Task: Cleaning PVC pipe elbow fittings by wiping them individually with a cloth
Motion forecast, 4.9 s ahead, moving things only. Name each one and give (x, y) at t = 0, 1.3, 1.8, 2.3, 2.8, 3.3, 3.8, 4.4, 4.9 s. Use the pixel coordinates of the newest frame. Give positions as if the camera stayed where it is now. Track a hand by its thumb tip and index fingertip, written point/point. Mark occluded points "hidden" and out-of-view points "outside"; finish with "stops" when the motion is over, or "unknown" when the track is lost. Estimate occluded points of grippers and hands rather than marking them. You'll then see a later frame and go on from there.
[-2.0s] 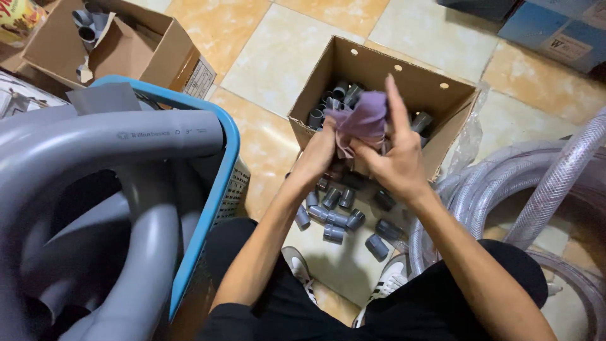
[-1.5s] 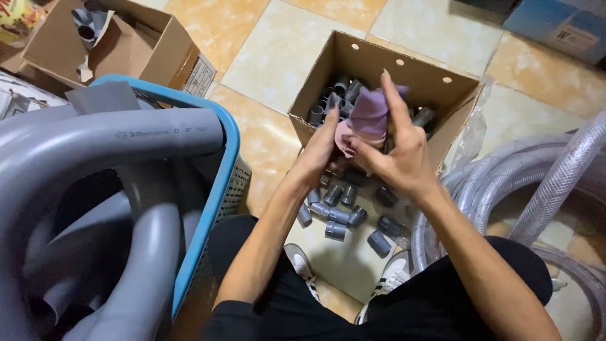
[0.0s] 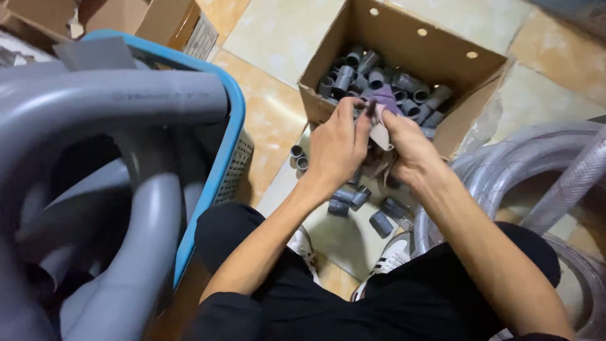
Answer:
purple and pink cloth: (381, 118) (348, 167) (366, 84) (389, 81) (417, 78) (452, 74) (405, 127) (436, 100) (436, 105)
gray PVC elbow fitting: (361, 112) (331, 149) hidden hidden hidden hidden hidden hidden hidden
gray PVC elbow fitting: hidden hidden hidden hidden (389, 85) (357, 74) (360, 112) (359, 81) (373, 108)
left hand: (370, 115)/(362, 107) (335, 148)/(324, 149) (359, 89)/(363, 81) (396, 116)/(390, 122) (391, 91)/(391, 86) (346, 65)/(355, 89) (382, 116)/(376, 118) (359, 76)/(358, 76) (387, 104)/(382, 105)
right hand: (382, 109)/(389, 108) (358, 166)/(345, 155) (373, 117)/(368, 91) (401, 130)/(404, 125) (405, 119)/(403, 118) (460, 80)/(462, 33) (395, 140)/(420, 80) (413, 123)/(415, 87) (445, 115)/(433, 105)

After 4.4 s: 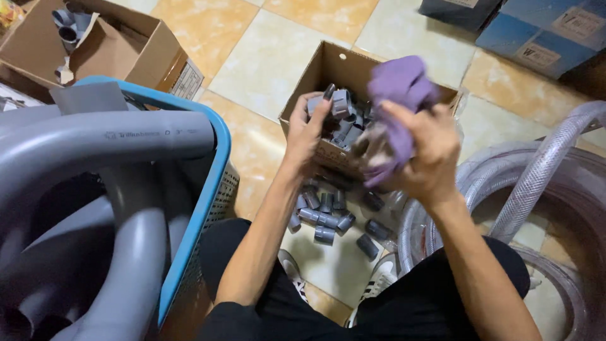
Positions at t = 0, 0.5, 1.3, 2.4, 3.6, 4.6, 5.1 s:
purple and pink cloth: (396, 116) (397, 121) (441, 92) (384, 141) (393, 114) (368, 124) (374, 129)
gray PVC elbow fitting: (329, 104) (345, 128) (349, 116) (366, 125) (342, 131) (346, 139) (354, 121)
left hand: (329, 100)/(329, 101) (357, 123)/(353, 125) (336, 100)/(345, 113) (370, 139)/(371, 97) (341, 115)/(349, 135) (351, 111)/(350, 108) (358, 123)/(362, 111)
right hand: (380, 137)/(377, 106) (405, 128)/(395, 121) (441, 106)/(429, 117) (390, 122)/(385, 116) (351, 137)/(363, 111) (367, 126)/(376, 110) (366, 131)/(377, 98)

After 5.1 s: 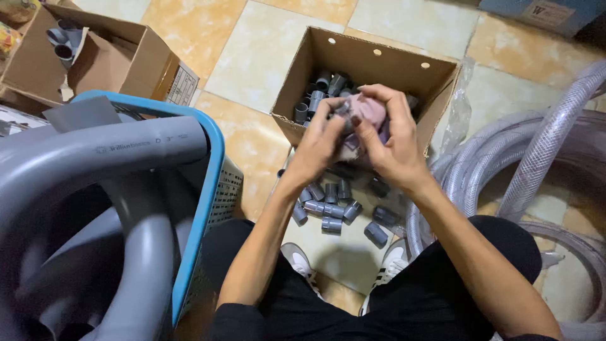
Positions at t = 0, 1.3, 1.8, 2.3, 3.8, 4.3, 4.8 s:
purple and pink cloth: (362, 121) (350, 134) (361, 126) (374, 122) (354, 134) (365, 136) (353, 149)
gray PVC elbow fitting: (342, 114) (349, 102) (343, 95) hidden (356, 117) (340, 124) (347, 137)
left hand: (345, 116)/(350, 102) (340, 122)/(344, 93) (339, 112)/(355, 108) (364, 121)/(368, 105) (330, 110)/(341, 102) (357, 121)/(343, 93) (334, 116)/(350, 114)
right hand: (353, 124)/(362, 89) (345, 122)/(341, 113) (369, 116)/(359, 101) (377, 105)/(368, 121) (339, 141)/(353, 106) (361, 124)/(370, 150) (352, 115)/(346, 103)

